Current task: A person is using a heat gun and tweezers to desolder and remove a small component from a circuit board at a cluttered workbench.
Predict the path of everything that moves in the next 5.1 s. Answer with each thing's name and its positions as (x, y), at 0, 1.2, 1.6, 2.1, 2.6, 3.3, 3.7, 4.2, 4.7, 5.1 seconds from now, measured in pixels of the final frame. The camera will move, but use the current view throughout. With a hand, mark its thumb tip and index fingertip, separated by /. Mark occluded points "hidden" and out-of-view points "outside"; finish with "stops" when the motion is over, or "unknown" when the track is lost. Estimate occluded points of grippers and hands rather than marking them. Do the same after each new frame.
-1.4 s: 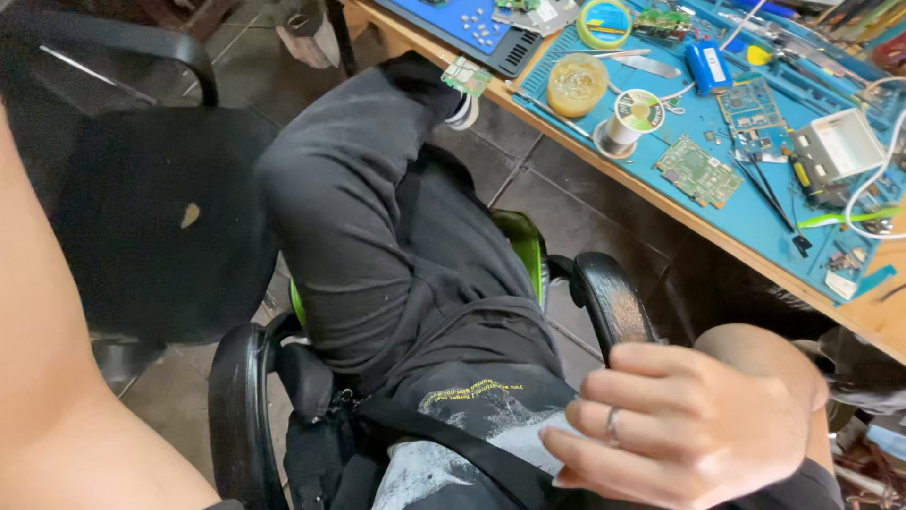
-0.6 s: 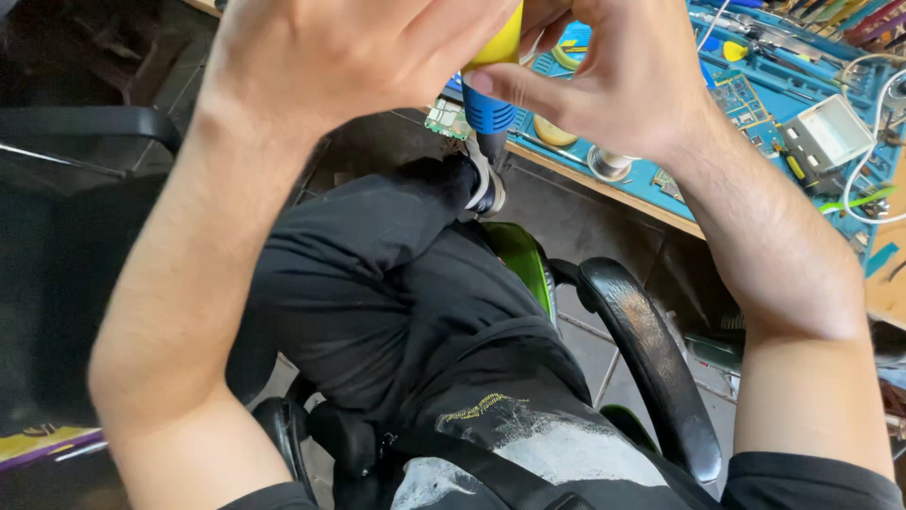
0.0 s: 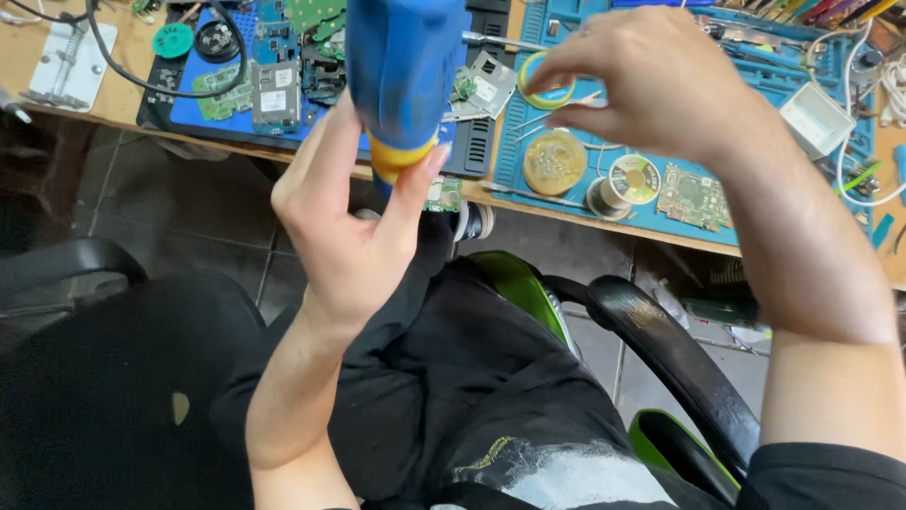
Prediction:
blue and yellow heat gun: (403, 85) (265, 147) (242, 172) (252, 146) (263, 152) (243, 147) (204, 143) (218, 141) (269, 133) (322, 148)
thin metal spatula: (535, 195) (535, 195) (535, 195) (515, 191) (518, 207) (503, 222) (471, 214) (442, 283) (467, 218) (462, 218)
left hand: (443, 154)/(400, 119) (368, 192)/(329, 153) (334, 189)/(292, 139) (312, 161)/(258, 105) (324, 165)/(271, 110) (319, 161)/(268, 109) (263, 161)/(207, 104) (256, 155)/(202, 101) (352, 158)/(319, 126) (398, 201)/(337, 162)
right hand: (548, 135)/(533, 100) (596, 115)/(605, 98) (638, 127)/(657, 129) (516, 201)/(520, 193) (510, 205)/(530, 210) (495, 236)/(489, 225) (446, 223)/(447, 222) (411, 282)/(416, 287) (490, 227)/(472, 215) (477, 227)/(465, 215)

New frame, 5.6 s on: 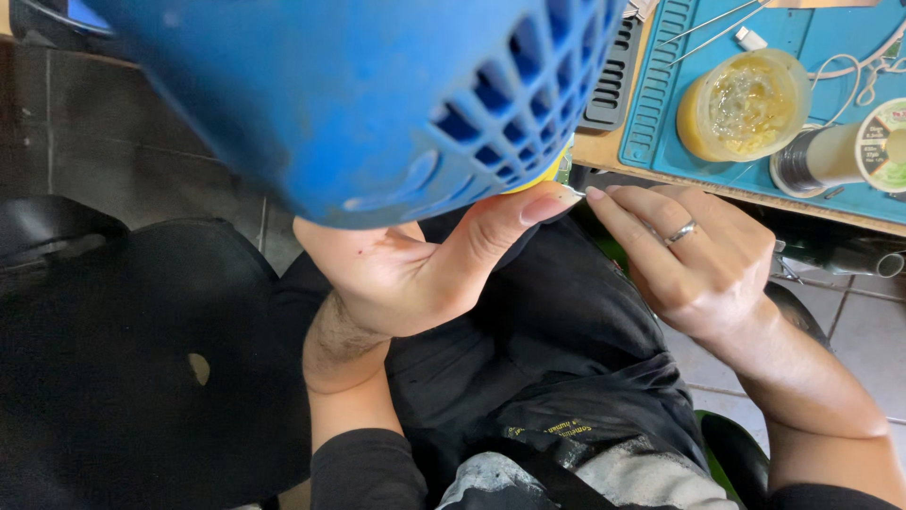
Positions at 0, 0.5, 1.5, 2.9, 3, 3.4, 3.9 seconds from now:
blue and yellow heat gun: (425, 106) (437, 101) (394, 106) (428, 105) (436, 105) (453, 109) (455, 111)
left hand: (569, 212)/(507, 221) (568, 195)/(527, 181) (554, 204)/(502, 165) (566, 203)/(526, 207) (572, 208)/(524, 209) (582, 213)/(532, 206) (570, 226)/(508, 204)
right hand: (632, 227)/(595, 199) (629, 226)/(597, 199) (620, 221)/(595, 198) (633, 207)/(591, 192) (630, 206)/(591, 193) (630, 207)/(592, 191) (637, 211)/(593, 192)

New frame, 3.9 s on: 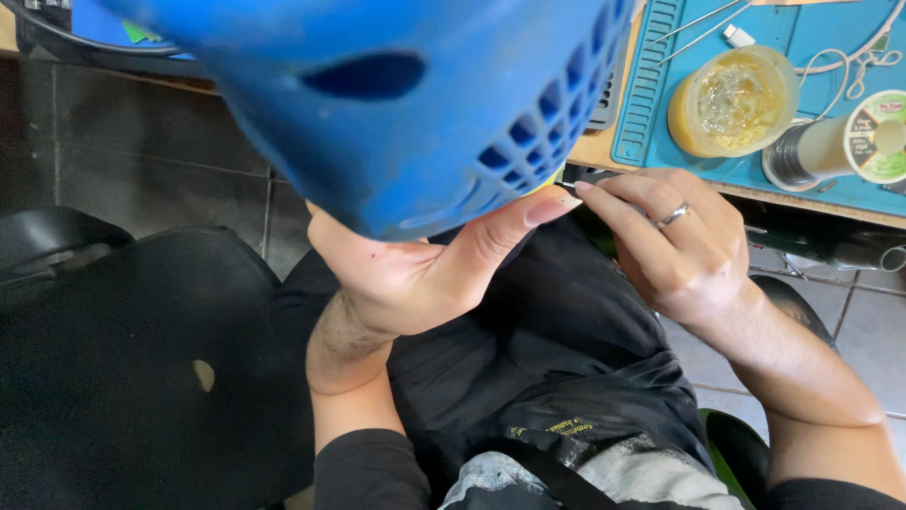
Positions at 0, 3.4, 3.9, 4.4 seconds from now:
blue and yellow heat gun: (446, 113) hidden hidden (238, 162)
thin metal spatula: (569, 184) (878, 25) (865, 12) (862, 7)
right hand: (630, 208)/(587, 191) (866, 9)/outside outside/(891, 2) outside/(855, 20)

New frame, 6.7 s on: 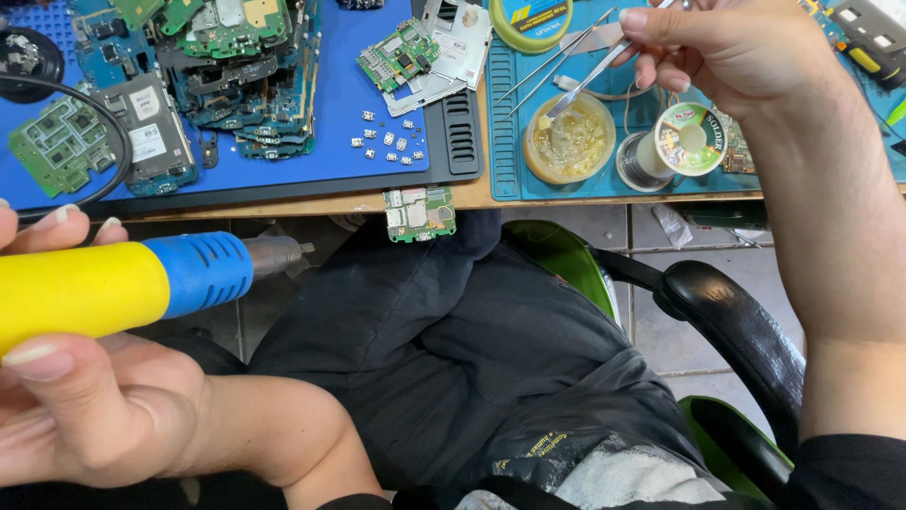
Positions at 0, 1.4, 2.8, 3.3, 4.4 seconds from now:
blue and yellow heat gun: (113, 290) (80, 290) (216, 215) (220, 210) (210, 221)
thin metal spatula: (623, 47) (514, 135) (518, 140) (515, 142) (506, 142)
left hand: (32, 342)/outside (207, 308)/(111, 272) (335, 247)/(263, 239) (345, 247)/(275, 237) (337, 254)/(277, 250)
right hand: (627, 31)/(617, 63) (481, 155)/(521, 129) (482, 164)/(525, 132) (477, 170)/(516, 145) (466, 176)/(505, 149)

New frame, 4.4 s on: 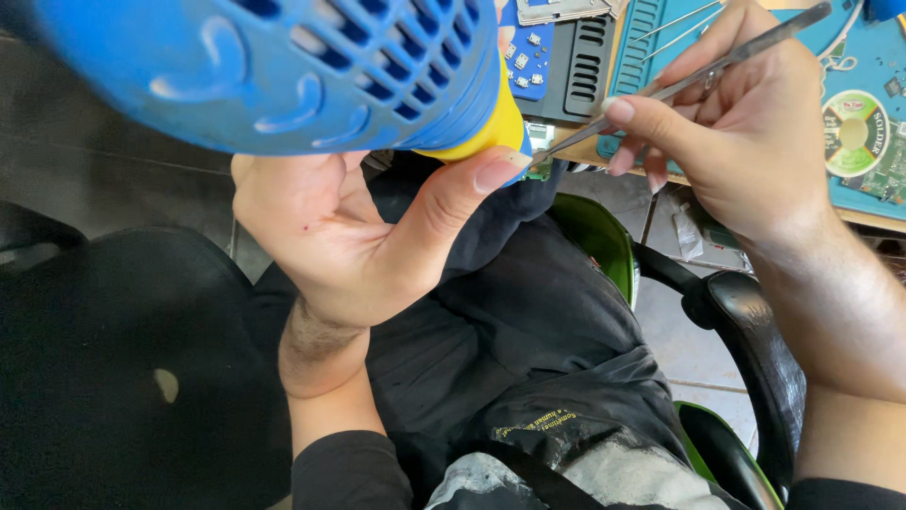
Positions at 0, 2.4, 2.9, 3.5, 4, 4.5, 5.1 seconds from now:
blue and yellow heat gun: (368, 78) hidden hidden (491, 85) (298, 177) (185, 200) (390, 158)
thin metal spatula: (679, 85) (728, 202) (729, 199) (721, 198) (830, 134) (901, 163) (661, 210)
right hand: (612, 116)/(673, 94) (672, 197)/(750, 208) (678, 198)/(755, 207) (719, 188)/(754, 217) outside/(892, 141) outside (685, 220)/(733, 238)

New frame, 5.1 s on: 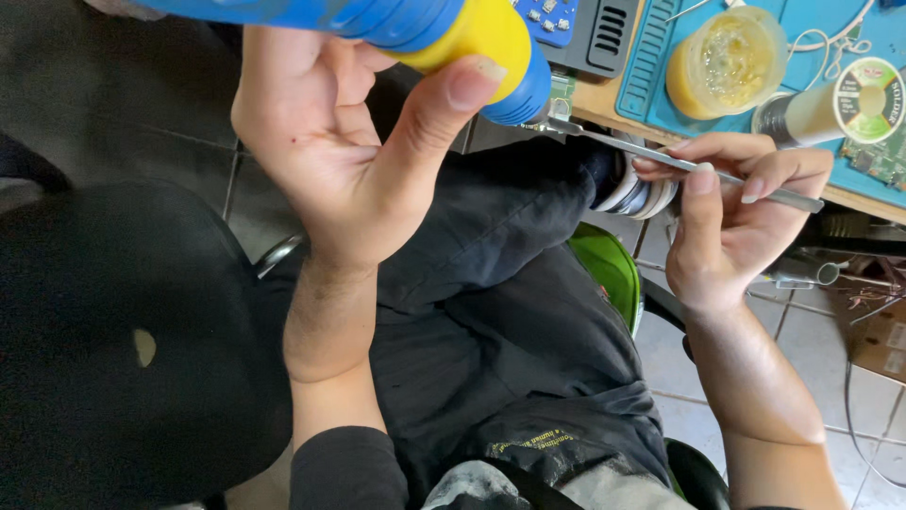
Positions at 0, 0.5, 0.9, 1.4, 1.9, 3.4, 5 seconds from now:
blue and yellow heat gun: (439, 28) (484, 33) (485, 32) (475, 30) (490, 22) (475, 24) (355, 102)
thin metal spatula: (682, 164) (676, 172) (676, 173) (674, 176) (681, 182) (642, 195) (730, 333)
left hand: (479, 85)/outside (523, 78)/(451, 4) (522, 78)/(452, 6) (518, 67)/(444, 9) (523, 58)/outside (505, 71)/outside (389, 136)/(343, 126)
right hand: (707, 173)/(753, 194) (692, 182)/(739, 200) (689, 184)/(740, 203) (689, 189)/(740, 210) (703, 203)/(747, 222) (666, 227)/(690, 245) (751, 436)/(777, 404)

